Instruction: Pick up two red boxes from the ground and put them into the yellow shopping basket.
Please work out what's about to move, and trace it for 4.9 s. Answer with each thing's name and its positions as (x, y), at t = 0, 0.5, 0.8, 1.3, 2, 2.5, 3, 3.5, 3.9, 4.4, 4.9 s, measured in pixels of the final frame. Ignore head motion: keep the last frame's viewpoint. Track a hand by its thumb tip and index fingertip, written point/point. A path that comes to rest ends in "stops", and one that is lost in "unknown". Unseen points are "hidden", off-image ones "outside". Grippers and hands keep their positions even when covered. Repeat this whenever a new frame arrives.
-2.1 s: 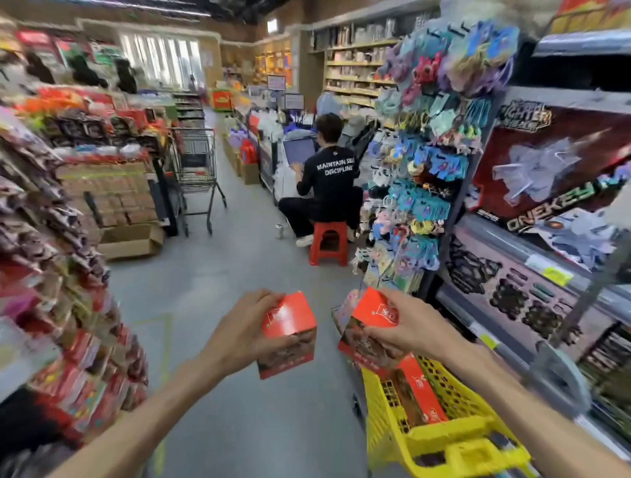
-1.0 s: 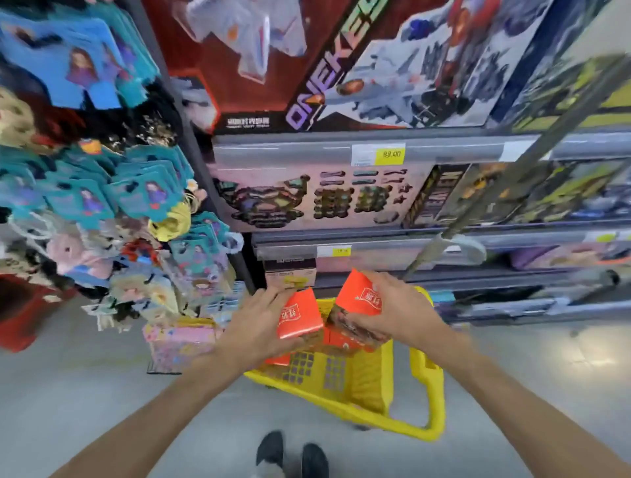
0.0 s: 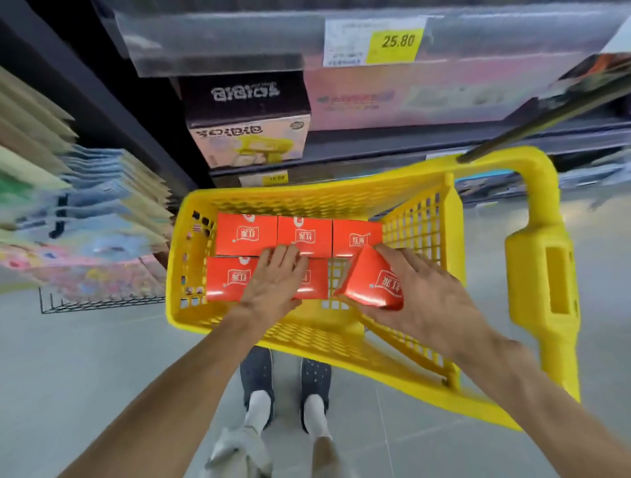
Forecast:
red box: (373, 281) (351, 281) (347, 278) (351, 281) (351, 281) hidden hidden hidden hidden hidden hidden
right hand: (358, 308)/(379, 243) (348, 307)/(343, 252) (348, 301)/(339, 255) (345, 302)/(348, 251) unknown

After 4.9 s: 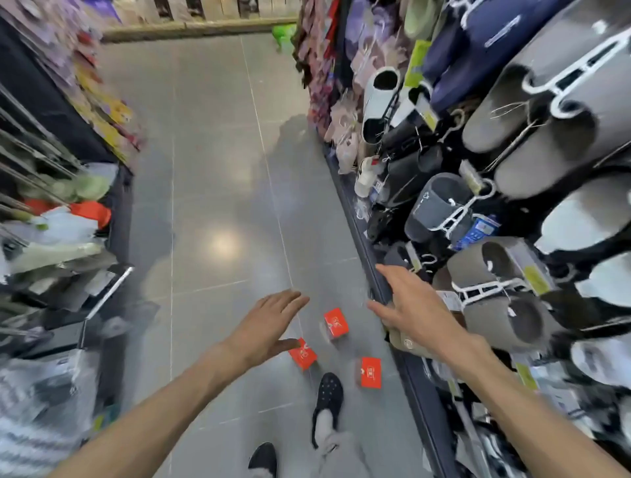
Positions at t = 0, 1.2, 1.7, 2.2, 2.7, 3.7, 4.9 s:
red box: (303, 354) (303, 346) (289, 333) (274, 304) (131, 238) hidden hidden
red box: (334, 324) (334, 324) (333, 322) (321, 289) (215, 203) hidden hidden
left hand: (300, 344)/(305, 297) (298, 349)/(302, 328) (291, 340)/(285, 318) (278, 311)/(268, 293) (131, 241)/(98, 219) unknown
right hand: (367, 304)/(378, 268) (325, 317)/(333, 300) (322, 323)/(340, 309) (312, 291)/(327, 273) (205, 212)/(212, 174) unknown

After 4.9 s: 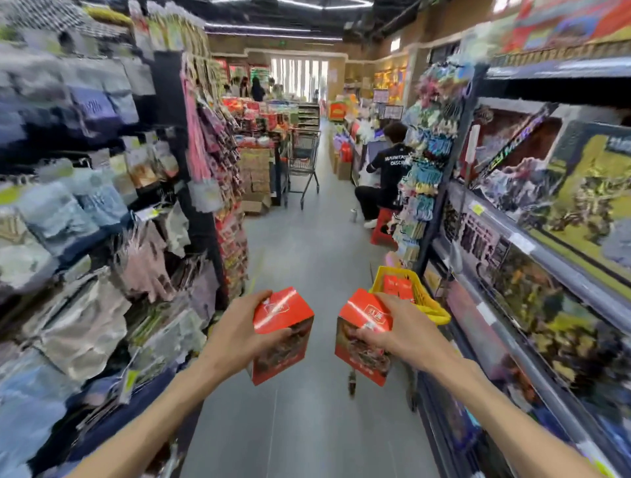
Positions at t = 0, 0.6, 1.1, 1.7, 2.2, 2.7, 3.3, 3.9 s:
red box: (282, 333) (301, 218) (352, 194) (405, 206) (413, 246) (411, 273) (410, 270) (414, 251)
red box: (364, 335) (345, 217) (382, 197) (418, 205) (415, 235) (408, 268) (414, 274) (415, 257)
left hand: (292, 331)/(274, 293) (305, 212)/(300, 197) (352, 190)/(356, 182) (401, 204)/(416, 201) (407, 246)/(424, 248) (403, 271)/(421, 273) (404, 270)/(421, 269) (410, 256)/(428, 255)
right hand: (352, 333)/(367, 299) (338, 213)/(351, 205) (377, 193)/(393, 190) (415, 204)/(436, 205) (408, 235)/(429, 245) (397, 264)/(412, 278) (409, 278)/(427, 278) (409, 257)/(431, 264)

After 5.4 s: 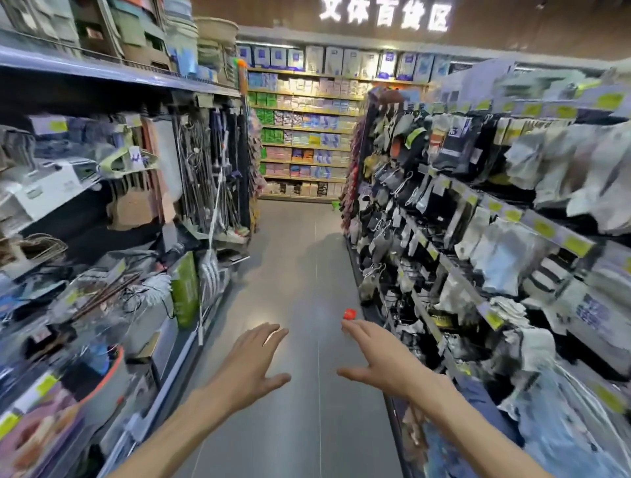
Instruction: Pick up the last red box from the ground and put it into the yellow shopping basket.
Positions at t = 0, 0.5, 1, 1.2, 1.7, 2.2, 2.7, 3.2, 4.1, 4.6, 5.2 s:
red box: (349, 316) (349, 316) (349, 316) (349, 316) (349, 316) (349, 316) (349, 316) (348, 315) (362, 225) (344, 217) (298, 271)
left hand: (290, 376)/(286, 329) (301, 253)/(299, 236) (315, 214)/(315, 203) (316, 202)/(317, 193) (332, 197)/(338, 191) (348, 220)/(357, 219) (344, 264)/(352, 261) (333, 285)/(341, 283) (356, 219)/(367, 219) (354, 215)/(367, 216) (336, 272)/(350, 281)
right hand: (336, 368)/(343, 319) (327, 252)/(334, 232) (332, 213)/(338, 206) (332, 203)/(337, 195) (345, 197)/(355, 193) (360, 228)/(371, 228) (348, 280)/(358, 283) (342, 313)/(354, 316) (356, 219)/(371, 228) (344, 209)/(352, 216) (307, 257)/(295, 272)

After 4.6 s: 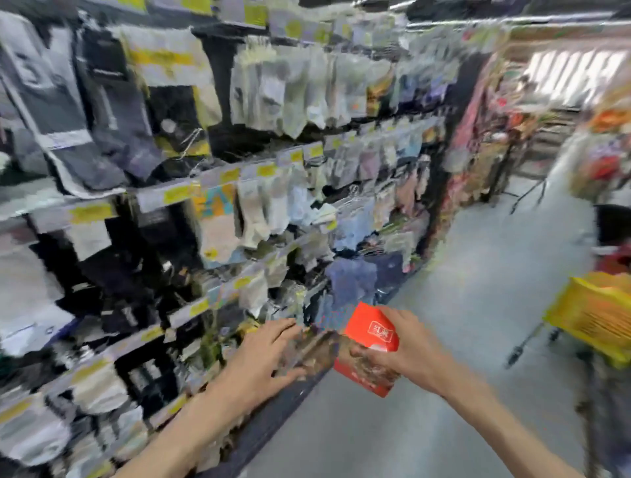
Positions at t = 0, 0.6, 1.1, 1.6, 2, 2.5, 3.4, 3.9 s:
red box: (368, 348) (530, 259) (568, 211) (604, 186) outside outside outside (628, 306)
left hand: (307, 370)/(302, 326) (477, 252)/(474, 232) (525, 197)/(527, 187) (560, 176)/(562, 172) (590, 176)/(601, 171) outside outside (628, 279)/outside
right hand: (357, 353)/(372, 311) (528, 243)/(546, 231) (564, 195)/(582, 195) (598, 175)/(615, 177) (627, 173)/outside outside (630, 285)/outside (617, 297)/outside

